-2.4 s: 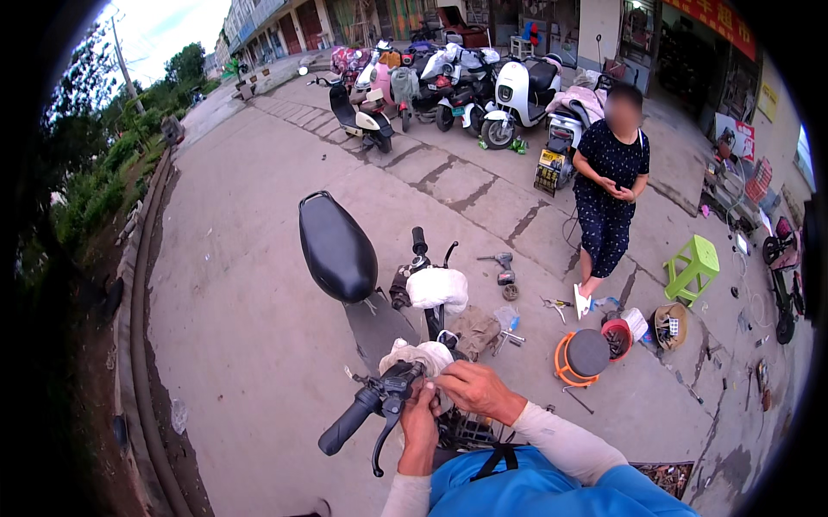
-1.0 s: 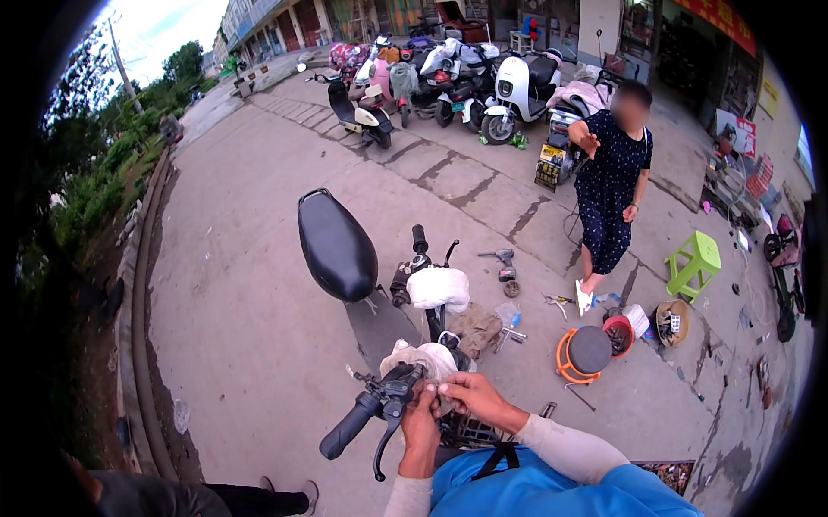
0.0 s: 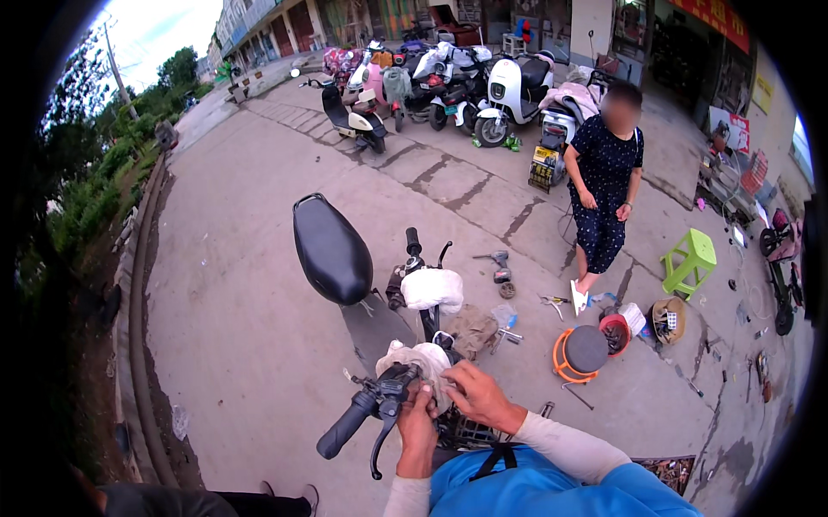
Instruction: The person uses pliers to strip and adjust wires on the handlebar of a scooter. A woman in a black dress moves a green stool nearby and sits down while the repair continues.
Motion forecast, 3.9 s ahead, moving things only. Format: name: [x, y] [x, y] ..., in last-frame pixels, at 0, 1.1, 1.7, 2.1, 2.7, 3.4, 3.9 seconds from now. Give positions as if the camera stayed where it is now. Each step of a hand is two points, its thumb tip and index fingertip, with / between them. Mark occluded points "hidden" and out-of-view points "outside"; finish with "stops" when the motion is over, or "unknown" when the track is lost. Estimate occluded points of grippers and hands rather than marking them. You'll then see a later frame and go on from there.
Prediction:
thin scooter wire: [432, 385] [430, 386] [435, 386] [439, 402] [426, 432] hidden hidden
left hand: [429, 387]/[428, 383] [428, 388]/[428, 384] [429, 386]/[430, 384] [430, 402]/[431, 394] [353, 460]/[323, 439] [404, 416]/[404, 413] [444, 412]/[443, 414]
right hand: [447, 387]/[446, 380] [442, 389]/[437, 383] [441, 385]/[439, 386] [451, 391]/[451, 393] [428, 431]/[423, 434] [406, 444]/[413, 436] [412, 445]/[415, 440]

